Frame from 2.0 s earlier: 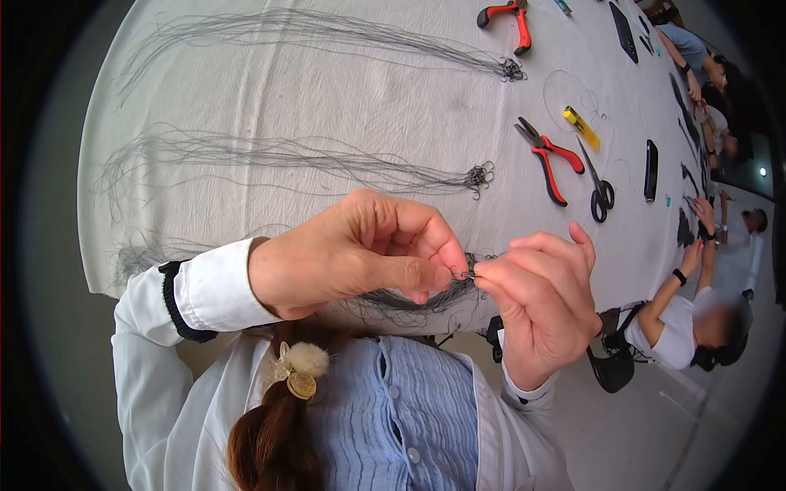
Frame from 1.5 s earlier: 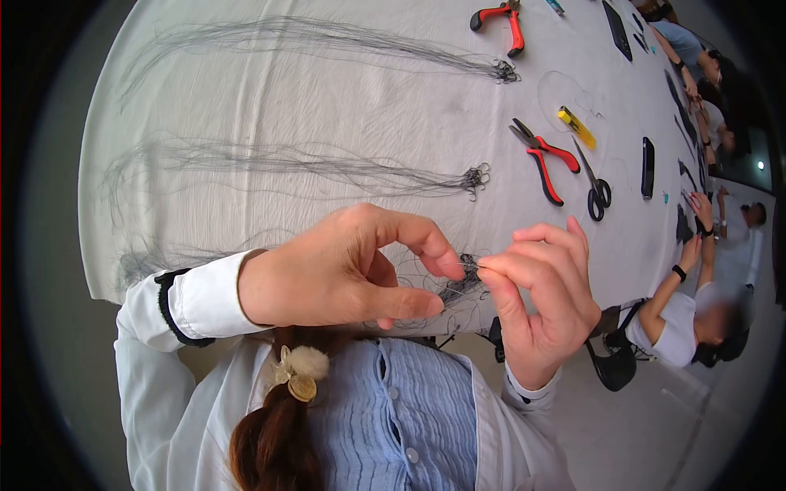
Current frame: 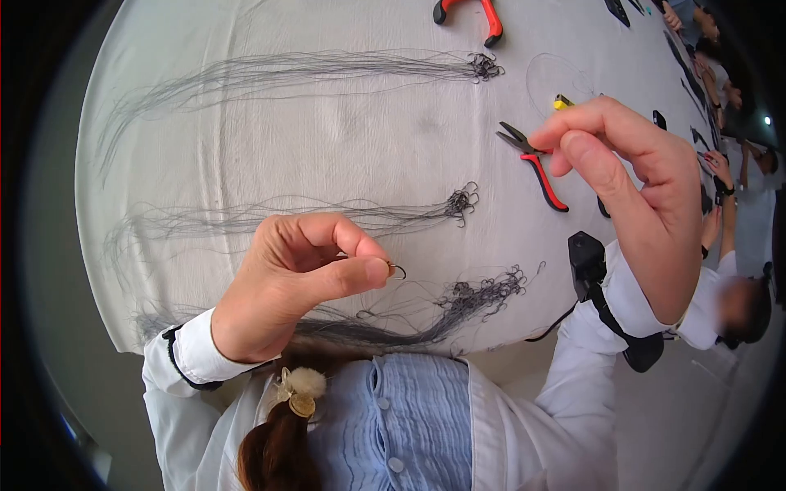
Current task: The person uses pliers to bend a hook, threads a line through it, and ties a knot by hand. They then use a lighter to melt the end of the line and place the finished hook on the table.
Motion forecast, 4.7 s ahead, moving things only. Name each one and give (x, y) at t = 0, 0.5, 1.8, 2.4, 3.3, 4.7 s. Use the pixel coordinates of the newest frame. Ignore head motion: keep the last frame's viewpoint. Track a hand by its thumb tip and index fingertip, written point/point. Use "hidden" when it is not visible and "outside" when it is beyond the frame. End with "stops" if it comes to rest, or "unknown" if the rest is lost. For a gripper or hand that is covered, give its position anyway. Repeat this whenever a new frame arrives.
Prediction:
small dark fishing hook with thin line: (400, 270) (410, 210) (413, 193) (396, 209) (401, 217) (399, 238)
left hand: (378, 272)/(381, 268) (387, 208)/(383, 216) (373, 201)/(394, 205) (362, 209)/(374, 218) (372, 243)/(364, 226) (369, 258)/(352, 244)
right hand: (579, 135)/(555, 144) (463, 170)/(459, 175) (434, 193)/(436, 189) (436, 210)/(410, 190) (424, 217)/(423, 216) (418, 241)/(421, 238)

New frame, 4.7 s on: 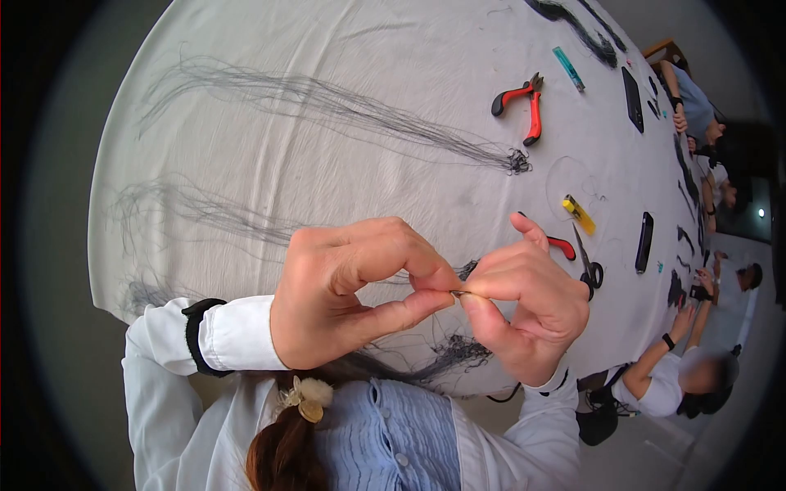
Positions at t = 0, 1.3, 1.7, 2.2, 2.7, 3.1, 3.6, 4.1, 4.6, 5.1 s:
small dark fishing hook with thin line: (459, 292) (481, 326) (555, 364) (539, 333) (481, 280) hidden hidden hidden hidden hidden
left hand: (435, 301)/(430, 290) (442, 322)/(440, 339) (432, 394)/(431, 399) (59, 279)/(64, 278) (143, 197)/(151, 197) (119, 193)/(117, 191) (360, 356)/(369, 344) (325, 371)/(347, 373) (322, 391)/(322, 386) (316, 393)/(314, 385)
right hand: (466, 297)/(474, 295) (501, 324)/(494, 319) (553, 356)/(561, 362) (531, 306)/(535, 309) (489, 277)/(490, 281) (492, 333)/(499, 325) (478, 356)/(483, 341) (491, 374)/(484, 372) (399, 341)/(405, 340) (395, 354)/(399, 357)

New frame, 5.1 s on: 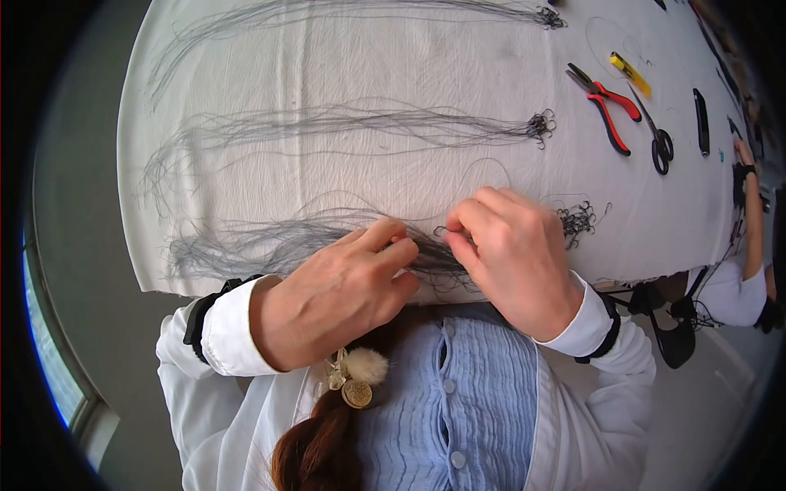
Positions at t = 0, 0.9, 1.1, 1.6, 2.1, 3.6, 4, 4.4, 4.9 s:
small dark fishing hook with thin line: (441, 231) (449, 230) (459, 230) (472, 217) (477, 211) (518, 197) (514, 202) (516, 207) (523, 217)
left hand: (379, 300)/(376, 289) (422, 253)/(426, 220) (448, 243)/(451, 214) (465, 215)/(476, 186) (484, 213)/(482, 172) (497, 216)/(492, 213) (500, 217)/(497, 214) (502, 209)/(496, 219) (495, 219)/(500, 214)
right hand: (470, 232)/(476, 232) (480, 227)/(496, 226) (493, 225)/(505, 217) (499, 210)/(522, 208) (506, 204)/(526, 197) (508, 210)/(515, 215) (509, 212)/(520, 211) (502, 238)/(522, 217) (532, 220)/(544, 208)

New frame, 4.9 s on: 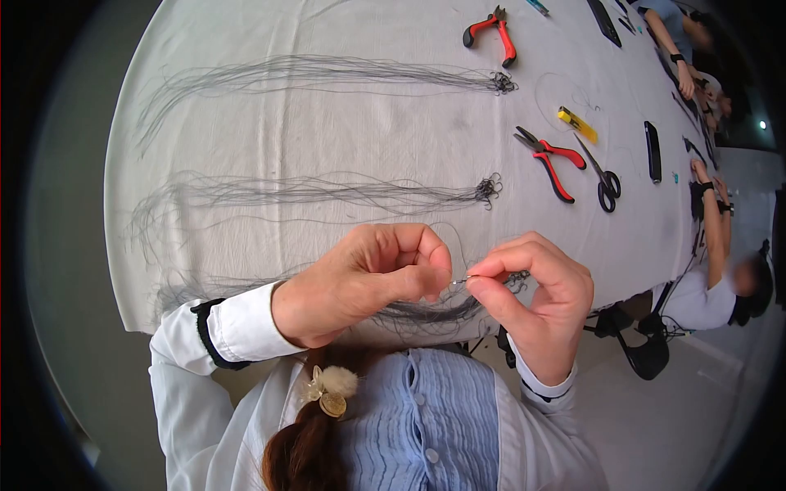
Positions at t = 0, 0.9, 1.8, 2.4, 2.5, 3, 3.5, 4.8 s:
small dark fishing hook with thin line: (464, 280) (488, 276) (468, 277) (460, 279) (458, 279) (451, 279) (461, 285) (464, 290)
left hand: (440, 286)/(444, 281) (451, 302)/(453, 275) (442, 291)/(438, 279) (433, 288)/(435, 278) (431, 285)/(433, 278) (443, 285)/(433, 284) (436, 294)/(433, 282) (432, 284)/(442, 285)
right hand: (471, 282)/(479, 274) (492, 277)/(508, 274) (472, 280)/(484, 269) (466, 282)/(477, 282) (462, 286)/(474, 283) (466, 285)/(476, 280) (473, 287)/(488, 290) (475, 289)/(479, 286)

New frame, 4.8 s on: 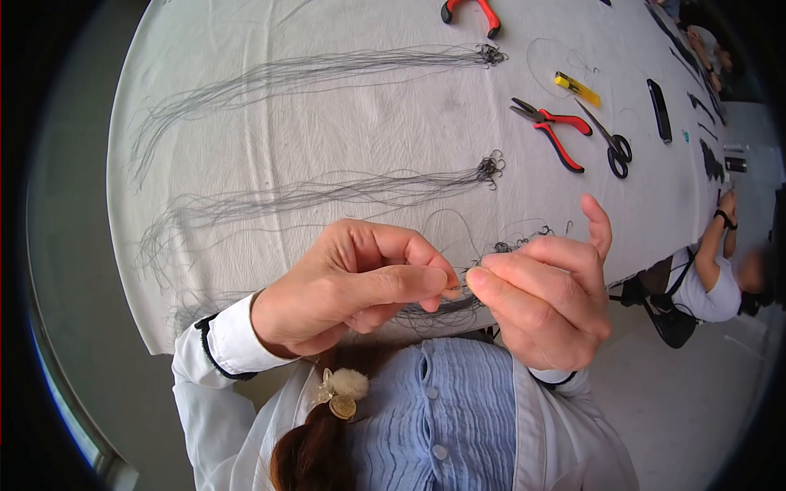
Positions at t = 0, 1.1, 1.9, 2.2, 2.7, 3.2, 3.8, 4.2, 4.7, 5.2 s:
small dark fishing hook with thin line: (463, 286) (462, 278) (446, 280) (450, 291) (455, 281) (444, 284) (450, 293) (452, 287) (453, 288) (446, 288)
left hand: (426, 283)/(437, 283) (441, 285)/(437, 269) (431, 281)/(417, 276) (422, 293)/(437, 279) (436, 302)/(434, 280) (416, 294)/(412, 286) (415, 304)/(438, 293) (434, 311)/(423, 285) (425, 261)/(434, 292) (429, 290)/(420, 290)
right hand: (477, 282)/(478, 281) (472, 280)/(475, 281) (458, 279)/(466, 280) (455, 290)/(455, 289) (471, 286)/(480, 284) (460, 283)/(469, 281) (461, 297)/(457, 296) (469, 293)/(479, 288) (465, 292)/(472, 300) (461, 293)/(462, 295)

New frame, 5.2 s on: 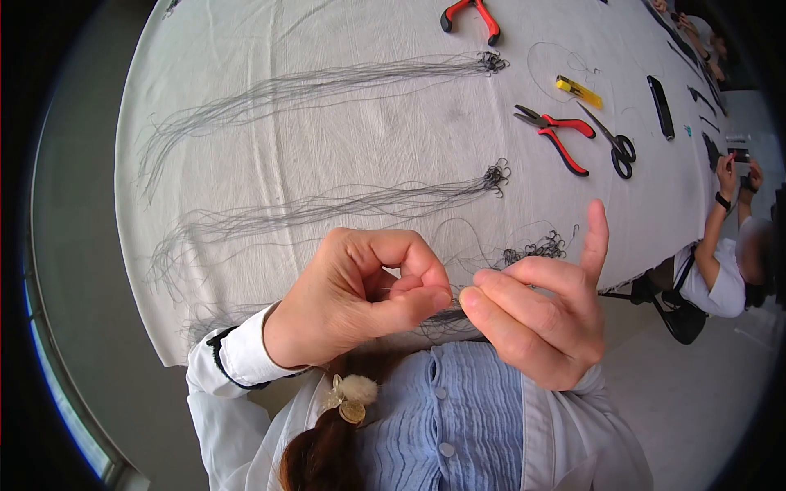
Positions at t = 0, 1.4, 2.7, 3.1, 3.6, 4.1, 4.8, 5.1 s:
small dark fishing hook with thin line: (457, 298) (457, 294) (474, 301) (473, 296) (467, 301) (455, 267) stops
left hand: (441, 300)/(432, 301) (435, 298)/(435, 290) (438, 302)/(433, 292) (437, 298)/(439, 285) (439, 310)/(435, 292) (436, 261)/(426, 260) (439, 264)/(446, 270) (437, 272)/(444, 271)
right hand: (472, 302)/(473, 304) (464, 297)/(474, 290) (482, 286)/(492, 297) (479, 276)/(475, 294) (473, 286)/(468, 301) (469, 275)/(475, 263) (469, 272)/(481, 271) (473, 261)/(484, 265)

